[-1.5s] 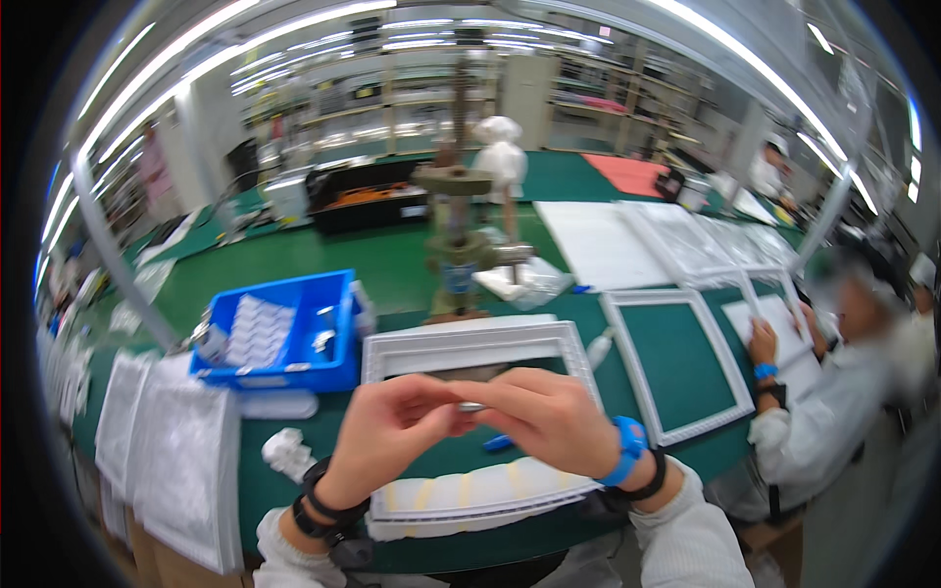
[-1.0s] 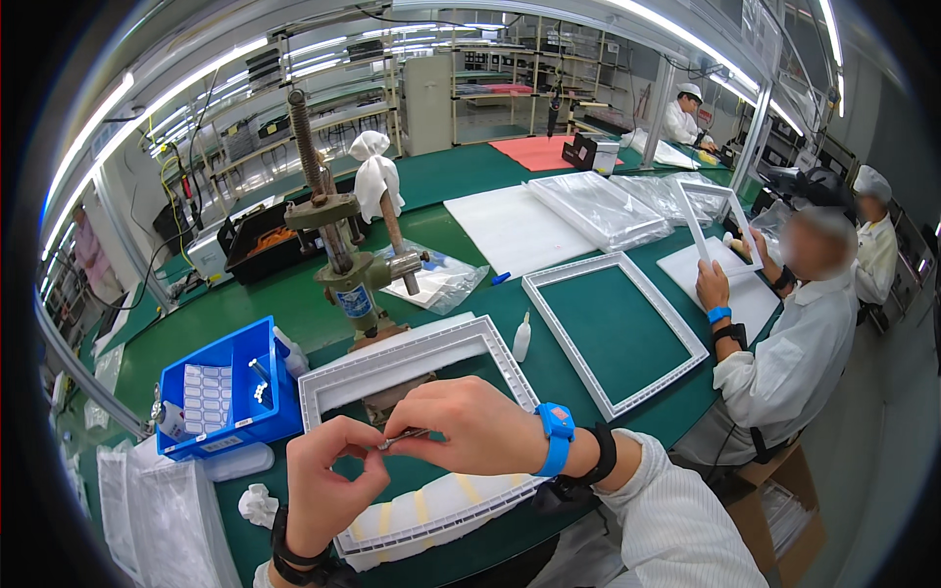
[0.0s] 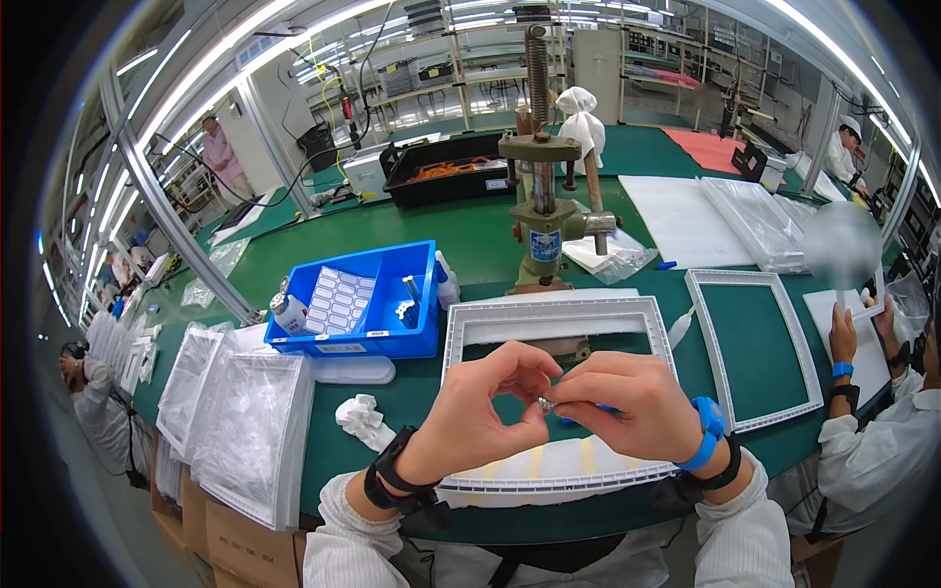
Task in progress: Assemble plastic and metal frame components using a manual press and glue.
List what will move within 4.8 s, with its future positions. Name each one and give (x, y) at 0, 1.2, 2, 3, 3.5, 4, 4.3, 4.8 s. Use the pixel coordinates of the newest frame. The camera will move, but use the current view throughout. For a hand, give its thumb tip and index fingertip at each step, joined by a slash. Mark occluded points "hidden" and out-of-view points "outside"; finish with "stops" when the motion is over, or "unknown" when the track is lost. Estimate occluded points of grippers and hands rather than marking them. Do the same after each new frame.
rod-shaped stack of small silver magnets: (556, 403) (555, 387) (580, 382) (534, 404) (556, 396) (579, 386) (619, 371) (701, 341)
left hand: (536, 413)/(546, 388) (530, 385)/(536, 370) (546, 393)/(552, 368) (518, 409)/(520, 387) (526, 411)/(526, 402) (555, 384)/(556, 373) (551, 363)/(553, 358) (518, 348)/(517, 342)
right hand: (566, 414)/(557, 399) (571, 394)/(555, 379) (576, 392)/(568, 375) (548, 418)/(548, 400) (551, 434)/(548, 418) (587, 388)/(573, 378) (606, 369)/(598, 355) (690, 336)/(687, 325)

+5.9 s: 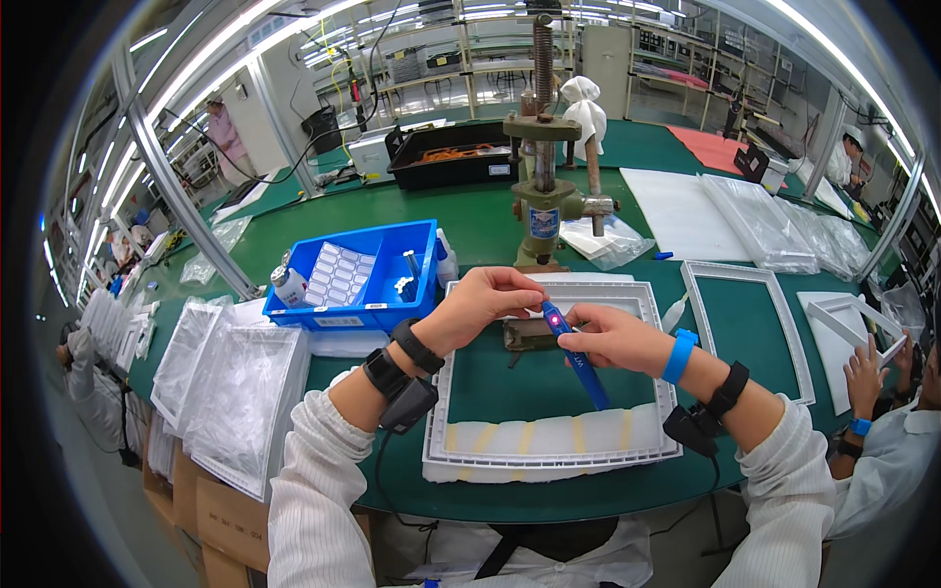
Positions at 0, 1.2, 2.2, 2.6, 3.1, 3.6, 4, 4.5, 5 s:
blue pen-shaped magnet tester: (576, 357) (593, 382) (572, 386) (568, 336) (569, 338) (568, 351) (538, 382) (568, 395) (568, 395)
rod-shaped stack of small silver magnets: (579, 329) (648, 344) (617, 351) (607, 353) (603, 353) (608, 367) (595, 378) (563, 402) (634, 373)
left hand: (536, 294)/(541, 292) (543, 281)/(540, 276) (546, 292)/(550, 285) (529, 296)/(547, 280) (508, 308)/(526, 285) (502, 319)/(522, 297) outside outside (580, 398)/(603, 358)
right hand: (559, 340)/(561, 339) (636, 340)/(626, 321) (583, 400)/(582, 379) (562, 324)/(562, 331) (560, 306)/(556, 326) (554, 323)/(554, 335) (541, 384)/(548, 366) (550, 418)/(544, 390) (610, 373)/(613, 358)

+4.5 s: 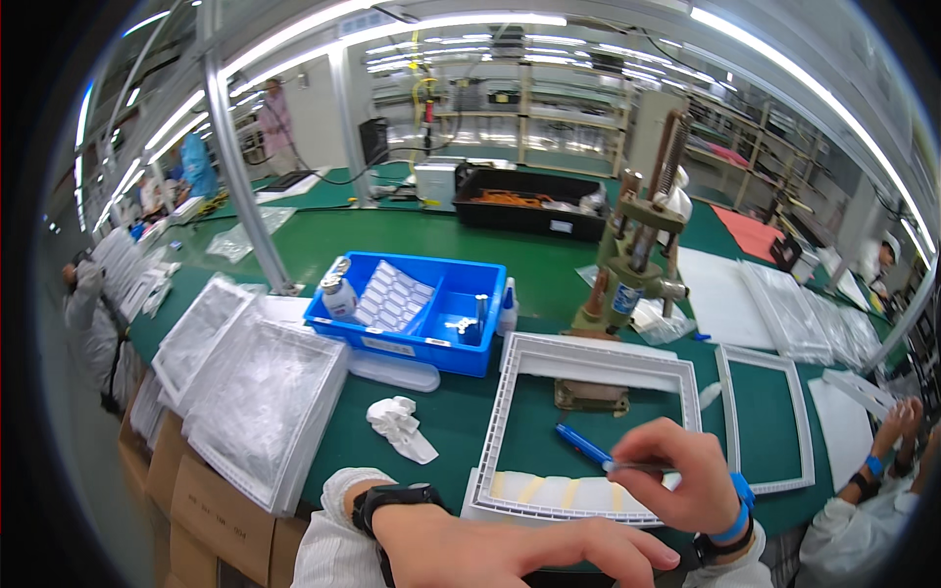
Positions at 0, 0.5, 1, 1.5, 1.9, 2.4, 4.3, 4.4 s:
rod-shaped stack of small silver magnets: (635, 466) (700, 446) (651, 437) (616, 449) (654, 464) (639, 427) (606, 437) (605, 438)
left hand: outside (653, 463)/(681, 432) (607, 449)/(627, 431) (572, 455)/(582, 445) (570, 437)/(572, 421) (486, 390)/(487, 381) stops
right hand: (621, 479)/(620, 454) (681, 445)/(685, 432) (645, 449)/(654, 432) (627, 461)/(633, 445) (650, 481)/(656, 461) (617, 442)/(622, 430) (590, 452)/(593, 438) (594, 453)/(597, 437)

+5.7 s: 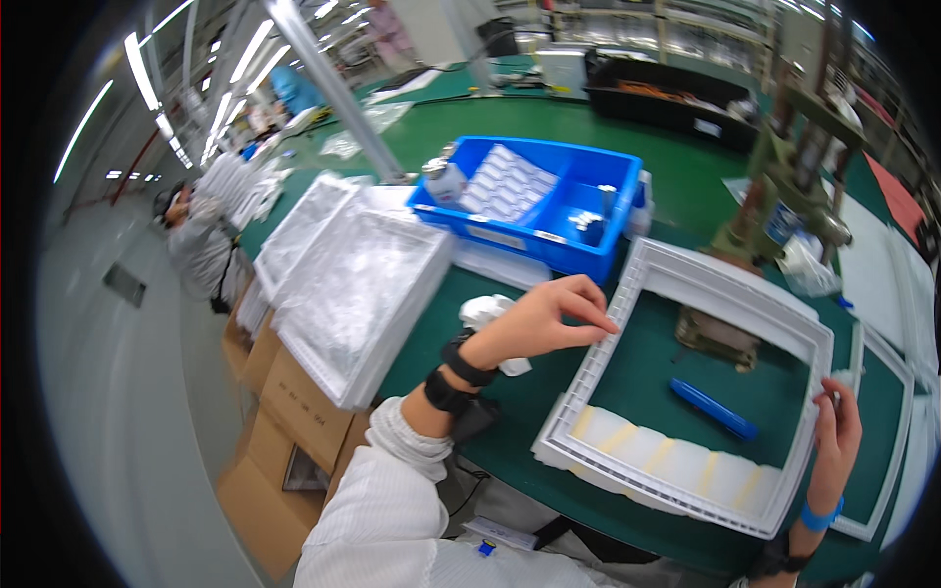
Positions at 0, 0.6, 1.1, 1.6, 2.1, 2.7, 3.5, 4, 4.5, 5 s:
rod-shaped stack of small silver magnets: (834, 400) (836, 404) (839, 408) (835, 402) (743, 501) (631, 563) (611, 562) (624, 556) (641, 548) (626, 560)
left hand: (597, 342)/(610, 332) (598, 337)/(613, 332) (592, 341)/(608, 333) (603, 333)/(615, 295) (618, 464)/(655, 455) (607, 556)/(621, 551) (591, 564)/(600, 556) (611, 534)/(635, 510) (602, 538)/(628, 520) (607, 554)/(623, 546)
right hand: (825, 401)/(823, 385) (832, 408)/(828, 392) (830, 410)/(827, 395) (837, 409)/(828, 389) (740, 507)/(741, 490) (622, 564)/(626, 553) (607, 565)/(605, 554) (689, 506)/(693, 488) (632, 553)/(635, 535) (619, 563)/(618, 547)

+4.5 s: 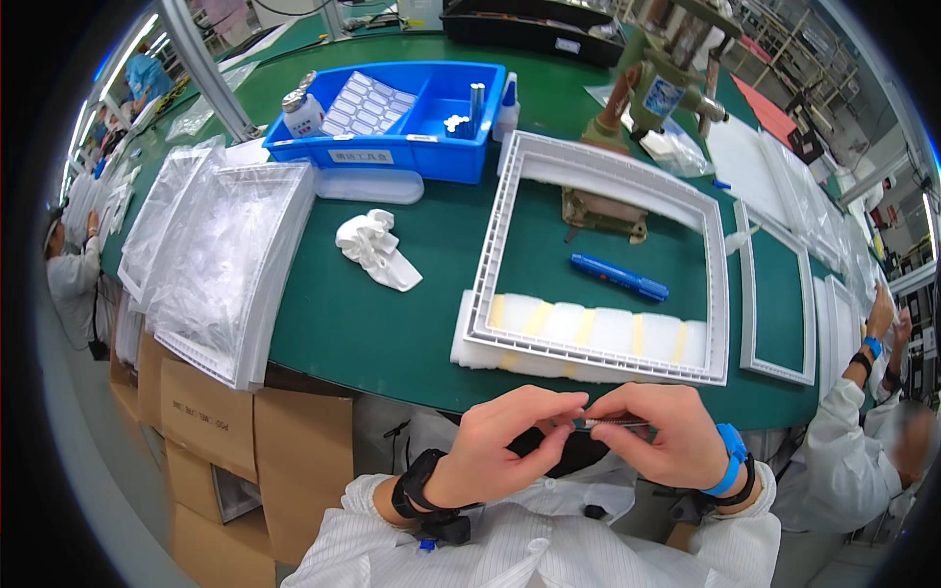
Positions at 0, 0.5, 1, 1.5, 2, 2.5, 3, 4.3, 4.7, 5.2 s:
blue pen-shaped magnet tester: (620, 276) (620, 276) (620, 276) (612, 271) (554, 234) (551, 277) (549, 410) (410, 305) (398, 307) (398, 307)
rod-shaped stack of small silver magnets: (609, 423) (591, 449) (583, 454) (579, 335) (567, 225) (582, 267) (626, 377) (575, 422) hidden hidden
left hand: (561, 431)/(582, 398) (569, 451)/(582, 434) (567, 459)/(583, 436) (553, 444)/(566, 432) (532, 427)/(538, 415) (520, 421)/(529, 382) (546, 433)/(557, 382) (415, 322)/(415, 302) (540, 447)/(555, 423) (553, 446)/(561, 425)
right hand: (602, 432)/(596, 412) (586, 455)/(576, 439) (583, 461)/(577, 444) (610, 280)/(612, 258) (554, 245)/(554, 227) (552, 295)/(545, 266) (634, 386)/(628, 369) (571, 432)/(561, 411) (557, 448)/(550, 444) (561, 433)/(555, 434)

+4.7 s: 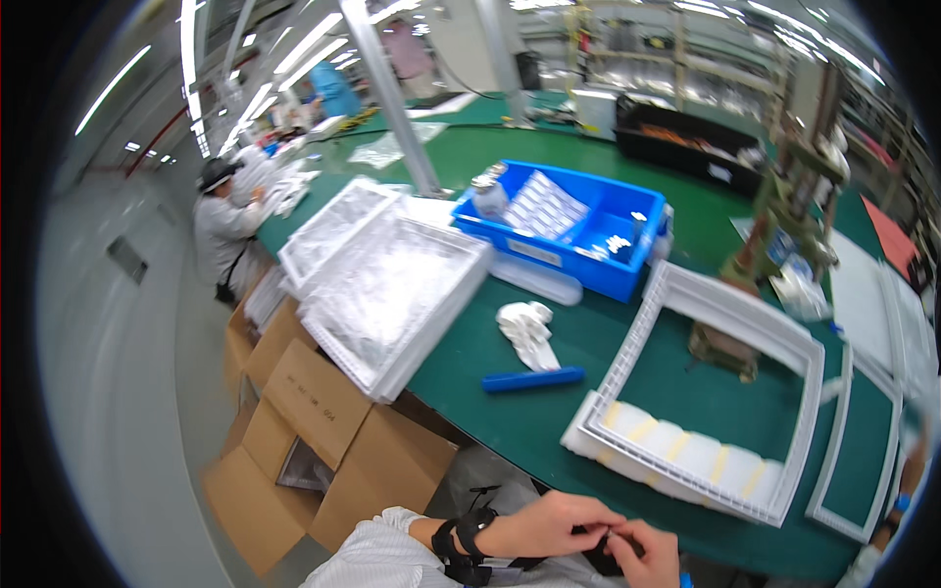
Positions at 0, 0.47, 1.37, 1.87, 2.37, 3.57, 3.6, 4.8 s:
rod-shaped stack of small silver magnets: hidden hidden hidden (610, 541) (602, 542) (675, 548) stops
left hand: (601, 533)/(622, 517) (612, 535)/(626, 520) (607, 537)/(622, 522) (590, 537)/(618, 522) (593, 532)/(614, 520) (671, 487)/(683, 479) (671, 487)/(683, 479) (661, 487)/(684, 477)
right hand: (615, 539)/(611, 535) (624, 528)/(619, 527) (621, 529)/(615, 520) (608, 547)/(613, 536) (603, 551)/(609, 541) (670, 545)/(667, 538) stops

